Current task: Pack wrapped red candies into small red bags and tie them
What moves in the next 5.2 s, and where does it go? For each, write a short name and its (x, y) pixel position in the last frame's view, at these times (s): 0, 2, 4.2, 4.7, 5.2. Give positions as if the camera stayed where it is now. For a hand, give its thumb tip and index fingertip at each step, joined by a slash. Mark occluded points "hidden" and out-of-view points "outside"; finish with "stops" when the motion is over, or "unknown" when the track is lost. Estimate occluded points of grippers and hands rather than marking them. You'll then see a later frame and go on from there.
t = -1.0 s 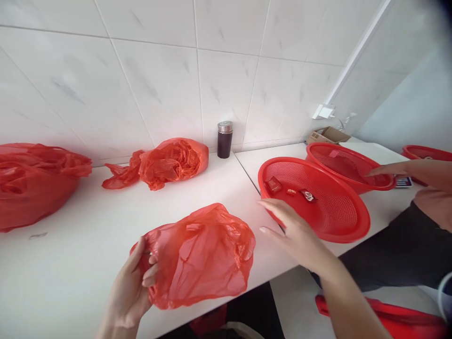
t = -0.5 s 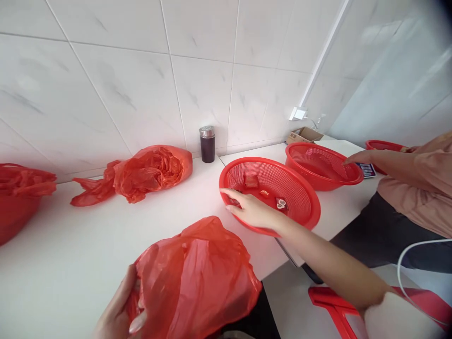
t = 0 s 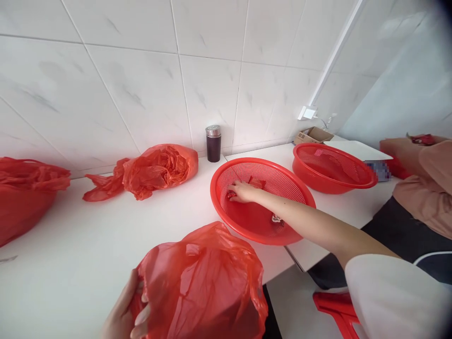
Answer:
small red plastic bag: (201, 284) hidden hidden (98, 292) (157, 263)
right hand: (230, 201)/(228, 194) (266, 204)/(261, 198) unknown

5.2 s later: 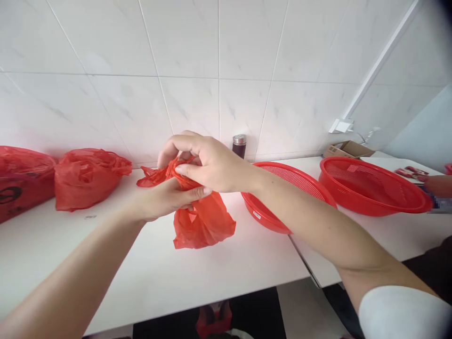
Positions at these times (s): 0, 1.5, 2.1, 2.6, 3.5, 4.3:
small red plastic bag: (201, 217) (201, 198) (184, 222) (183, 218) (183, 211) (203, 212)
left hand: (208, 188)/(207, 189) (170, 204)/(178, 208) (175, 212)/(178, 220) (175, 214)/(177, 222) (168, 210)/(171, 215) (200, 217)/(199, 214)
right hand: (186, 165)/(165, 172) (216, 199)/(219, 206) (206, 221)/(202, 221) (218, 210)/(215, 212) (224, 201)/(222, 202) (230, 195)/(227, 196)

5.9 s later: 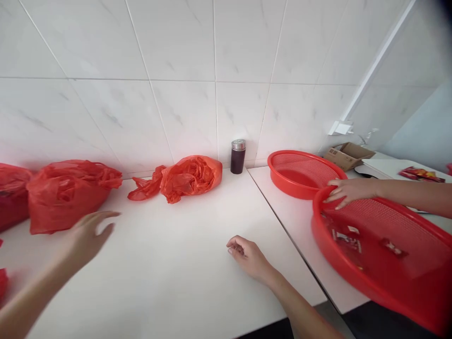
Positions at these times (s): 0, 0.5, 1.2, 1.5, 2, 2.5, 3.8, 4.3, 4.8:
small red plastic bag: hidden (175, 173) (209, 271) (194, 300) (182, 263) (192, 261) (221, 269) hidden hidden
open red bag of crumpled bags: (191, 177) (191, 177) (184, 189) (188, 180) stops
red plastic colander basket: (385, 254) (385, 254) (385, 254) (385, 254) (385, 254) (385, 254) (385, 254) (316, 214) (300, 221)
red and yellow candy packet: hidden (279, 208) (279, 208) (279, 208) (279, 208) (279, 208) (279, 208) (279, 208) (267, 203)
left hand: (133, 215)/(136, 212) (193, 179)/(191, 178) (144, 241)/(146, 270) (159, 245)/(169, 253) (134, 260)/(128, 235) (134, 262)/(118, 264) (171, 274)/(188, 244) unknown
right hand: (231, 250)/(228, 251) (229, 251)/(224, 253) (194, 210)/(190, 202) (210, 195)/(205, 195) (240, 236)/(229, 227) (237, 229)/(233, 221) (243, 288)/(223, 266) (279, 231)/(270, 212) (273, 218)/(260, 201)

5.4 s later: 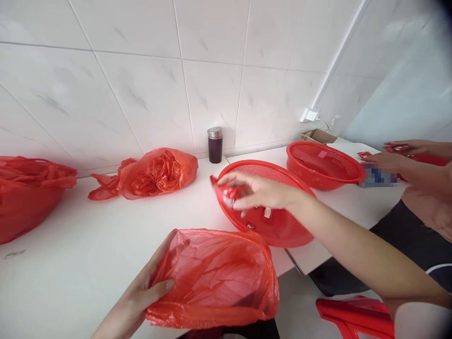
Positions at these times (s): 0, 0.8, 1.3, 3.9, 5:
small red plastic bag: (215, 280) (202, 271) (205, 272) (105, 276) (115, 267)
red and yellow candy packet: (227, 193) (213, 252) (213, 252) (153, 250) hidden
red and white candy packet: (259, 200) (256, 201) (242, 202) hidden hidden
left hand: (174, 272)/(174, 234) (160, 277)/(144, 242) (146, 293)/(150, 277) outside (112, 182)/(130, 201)
right hand: (234, 210)/(217, 190) (271, 220)/(252, 209) (236, 217)/(232, 202) (227, 178)/(217, 187) (107, 196)/(98, 182)

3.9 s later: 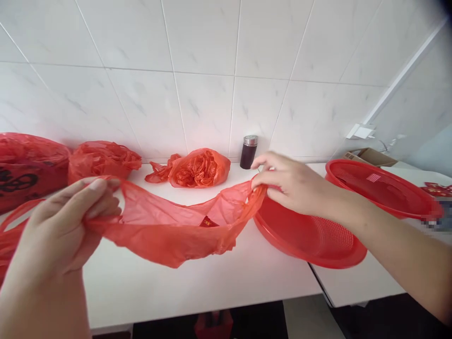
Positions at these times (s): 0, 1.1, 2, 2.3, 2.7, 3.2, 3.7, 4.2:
small red plastic bag: (180, 229) hidden hidden (185, 211) (186, 213) (189, 215) (187, 212) (188, 210)
left hand: (113, 184)/(105, 204) (190, 167)/(196, 183) (190, 188)/(200, 179) (178, 198)/(180, 209) (157, 213)/(167, 217) (177, 205)/(179, 211) (172, 210)/(173, 216) (156, 218)/(161, 230)
right hand: (270, 180)/(258, 187) (187, 176)/(182, 165) (198, 185)/(197, 192) (212, 184)/(215, 194) (219, 195)/(221, 200) (209, 210)/(215, 209) (207, 214)/(215, 213) (218, 202)/(223, 208)

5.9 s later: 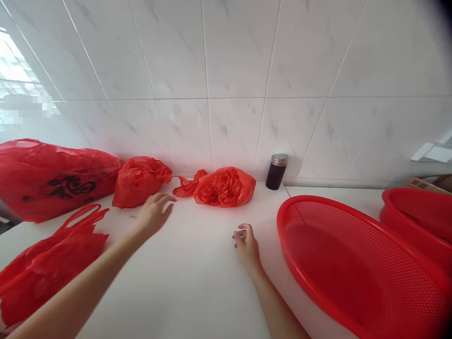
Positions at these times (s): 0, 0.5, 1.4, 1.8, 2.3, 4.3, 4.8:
small red plastic bag: hidden hidden (181, 221) (197, 253) (197, 254) (213, 260) (214, 263)
open red bag of crumpled bags: (225, 187) (225, 187) (220, 199) stops
stuffed red plastic bag: (140, 180) (140, 180) (140, 180) (140, 180) (140, 180) (144, 175) (177, 179)
right hand: (236, 232)/(238, 230) (238, 230)/(237, 222) (232, 215)/(237, 208) (215, 237)/(216, 225) (244, 240)/(243, 232) (253, 249)/(251, 248) (254, 250)/(252, 249)

